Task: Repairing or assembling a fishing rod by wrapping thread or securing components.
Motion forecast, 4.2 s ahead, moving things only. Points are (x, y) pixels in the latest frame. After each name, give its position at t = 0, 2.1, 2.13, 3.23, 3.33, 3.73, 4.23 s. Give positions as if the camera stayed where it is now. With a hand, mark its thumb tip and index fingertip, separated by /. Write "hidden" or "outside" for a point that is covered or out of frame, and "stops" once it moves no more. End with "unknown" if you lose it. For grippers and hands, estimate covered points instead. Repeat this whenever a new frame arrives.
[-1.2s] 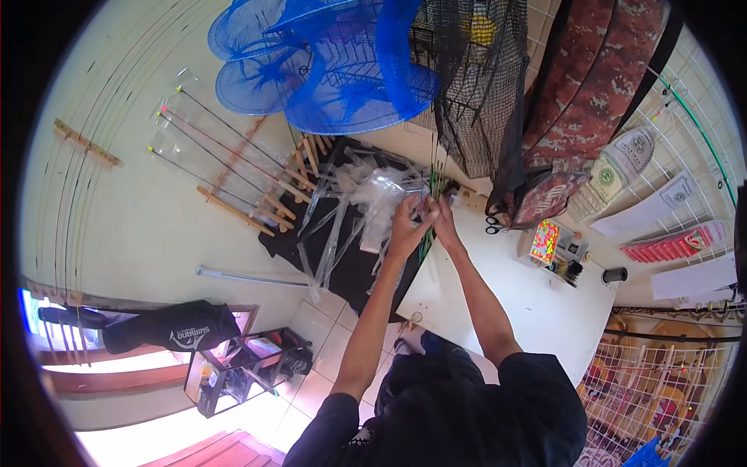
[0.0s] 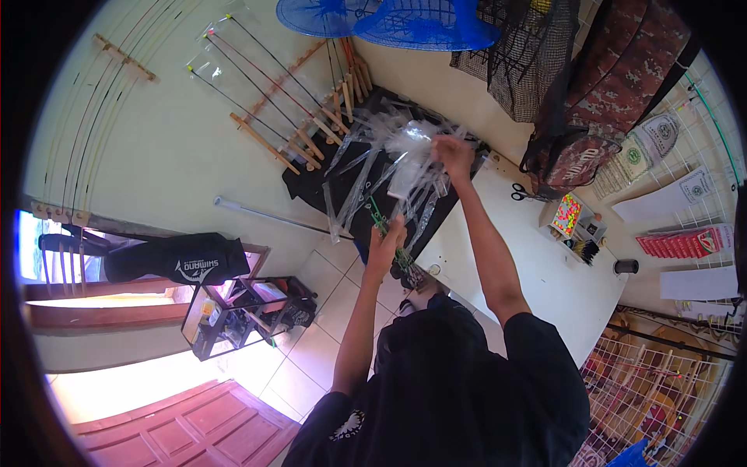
bundle of thin green fishing rods: (388, 237) (370, 254) (367, 259) (388, 278) (391, 276) (410, 247) (398, 252)
left hand: (397, 213)/(392, 240) (369, 240)/(370, 268) (369, 242)/(370, 270) (406, 244)/(397, 269) (411, 239)/(402, 263) (429, 203)/(420, 229) (426, 233)/(408, 207)
right hand: (436, 145)/(434, 141) (426, 172)/(431, 166) (440, 184)/(444, 179) (509, 310)/(502, 306) (509, 310)/(502, 306) (508, 310)/(499, 307) (473, 300)/(465, 307)

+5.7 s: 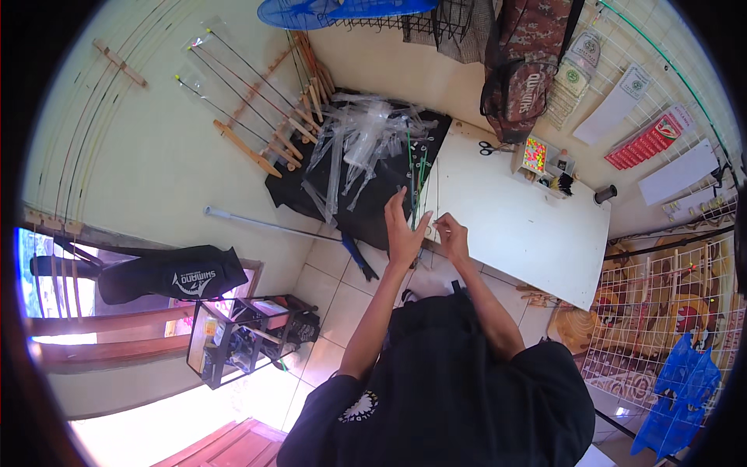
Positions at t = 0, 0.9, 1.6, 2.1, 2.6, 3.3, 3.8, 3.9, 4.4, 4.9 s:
bundle of thin green fishing rods: (416, 201) (392, 207) stops
green fishing rod with wooden handle: (438, 210) (516, 229) (633, 227) (662, 232) (661, 192) (623, 127) (613, 133) (609, 136) (595, 149) (594, 155)
left hand: (425, 214)/(404, 192) (405, 206)/(369, 192) (536, 291)/(541, 284) (657, 239)/(660, 224) (658, 194)/(660, 166) (609, 149)/(611, 138) (600, 151)/(601, 141) (597, 154)/(597, 144) (581, 177)/(579, 164) (574, 188)/(573, 168)
right hand: (438, 223)/(439, 224) (494, 237)/(494, 236) (648, 200)/(645, 183) (566, 293)/(553, 284) (592, 231)/(581, 224) (568, 186)/(561, 178) (562, 188)/(557, 181) (558, 192)/(556, 185) (545, 212)/(549, 202) (543, 219)/(550, 205)

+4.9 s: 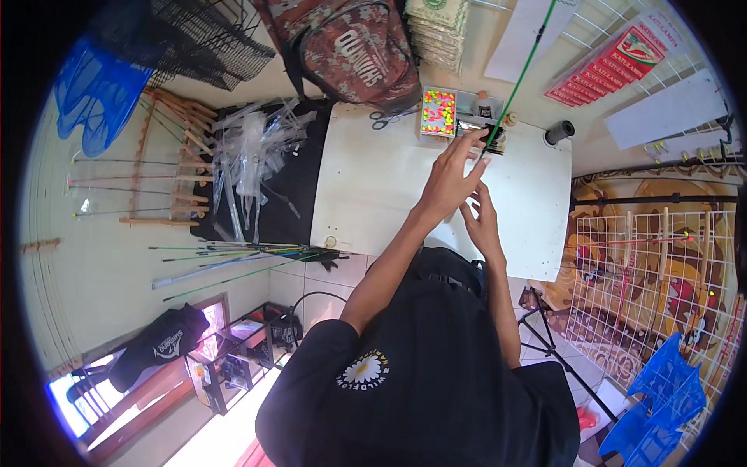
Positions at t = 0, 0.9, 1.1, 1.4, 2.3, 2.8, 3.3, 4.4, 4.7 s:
green fishing rod with wooden handle: (502, 117) (514, 89) stops
small wooden spool of line: hidden hidden hidden hidden (487, 195) (491, 210) (485, 216) (478, 222) (479, 223)
left hand: (488, 163)/(483, 132) (453, 188)/(450, 171) (445, 187)/(446, 176) (440, 193)/(440, 181) (438, 227)/(440, 222) (477, 234)/(480, 209) (482, 229)/(490, 205) (475, 232)/(483, 203) (476, 231)/(481, 201)
right hand: (461, 201)/(471, 178) (475, 199)/(483, 182) (487, 190)/(493, 173) (492, 174)/(498, 151) (484, 194)/(490, 189) (490, 222)/(498, 210) (499, 224)/(499, 216) (495, 228)/(504, 221) (494, 234)/(503, 230)

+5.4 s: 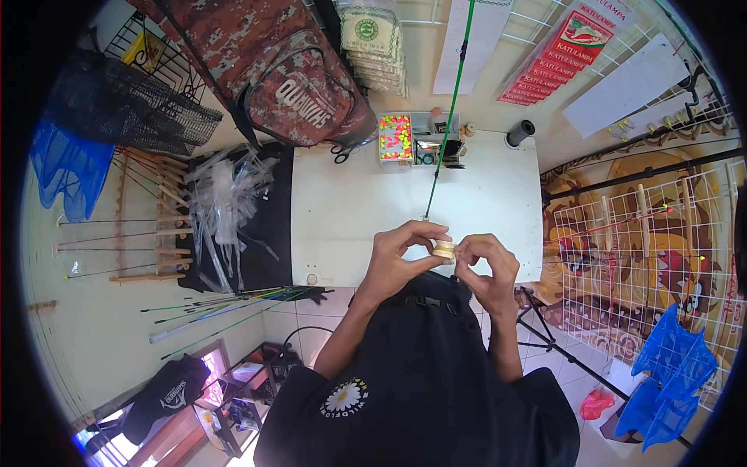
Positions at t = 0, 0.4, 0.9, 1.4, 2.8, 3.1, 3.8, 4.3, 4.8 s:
small wooden spool of line: (444, 250) (442, 250) (442, 253) (438, 254) (439, 255) (442, 255) (438, 262) (434, 256) (435, 264)
left hand: (444, 260)/(443, 229) (441, 260)/(445, 239) (438, 264)/(444, 237) (438, 264)/(451, 242) (440, 265)/(441, 236) (440, 263)/(443, 237) (436, 268)/(441, 247) (434, 270)/(430, 243) (434, 272)/(430, 250)
right hand: (460, 257)/(465, 250) (461, 255)/(470, 250) (459, 262)/(466, 257) (462, 256)/(468, 249) (457, 261)/(463, 257) (455, 264)/(463, 261) (477, 249)/(476, 240) (454, 262)/(458, 253) (454, 268)/(462, 261)

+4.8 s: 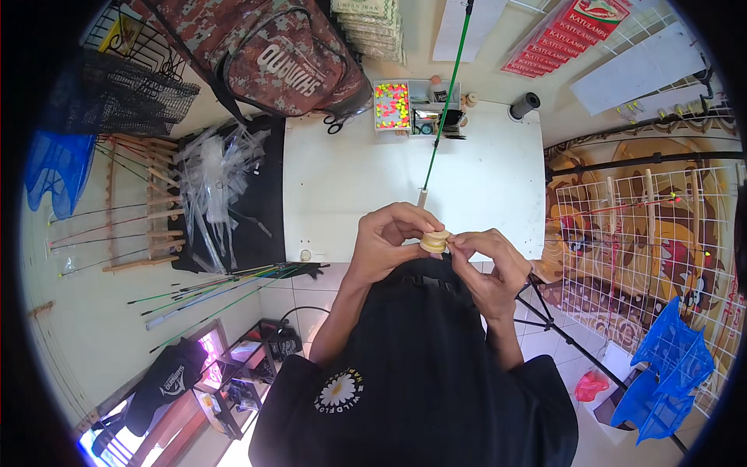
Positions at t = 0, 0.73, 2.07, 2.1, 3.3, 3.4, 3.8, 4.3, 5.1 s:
left hand: (433, 251)/(429, 227) (436, 261)/(424, 232) (435, 258)/(423, 229) (435, 257)/(423, 229) (438, 255)/(432, 232) (439, 256)/(433, 232) (443, 246)/(440, 223) (443, 242)/(442, 220) (447, 250)/(449, 222)
right hand: (455, 246)/(463, 240) (455, 255)/(462, 249) (454, 254)/(461, 252) (454, 254)/(461, 252) (448, 255)/(464, 247) (449, 254)/(465, 247) (466, 244)/(466, 230) (467, 246)/(464, 240) (455, 222)/(456, 237)

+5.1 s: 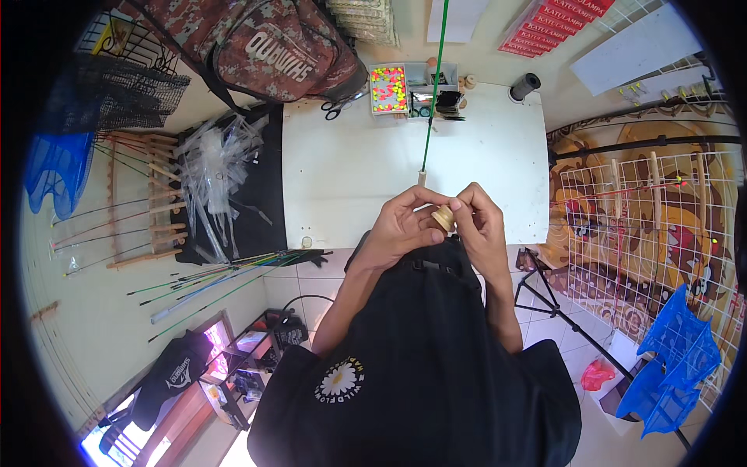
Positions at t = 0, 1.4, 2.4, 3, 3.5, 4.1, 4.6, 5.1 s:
small wooden spool of line: (444, 218) (437, 217) (438, 220) (438, 221) (410, 209) (420, 214) (419, 213) (411, 209)
left hand: (445, 231)/(446, 203) (434, 227)/(434, 209) (442, 240)/(434, 225) (440, 241)/(432, 226) (416, 222)/(403, 208) (447, 208)/(455, 206) (456, 226)/(454, 209) (449, 217)/(442, 208)
right hand: (452, 202)/(455, 218) (455, 233)/(464, 234) (466, 225)/(480, 229) (469, 218)/(482, 222) (501, 202)/(512, 212) (482, 210)/(494, 212) (463, 211)/(463, 210) (455, 209)/(449, 210)

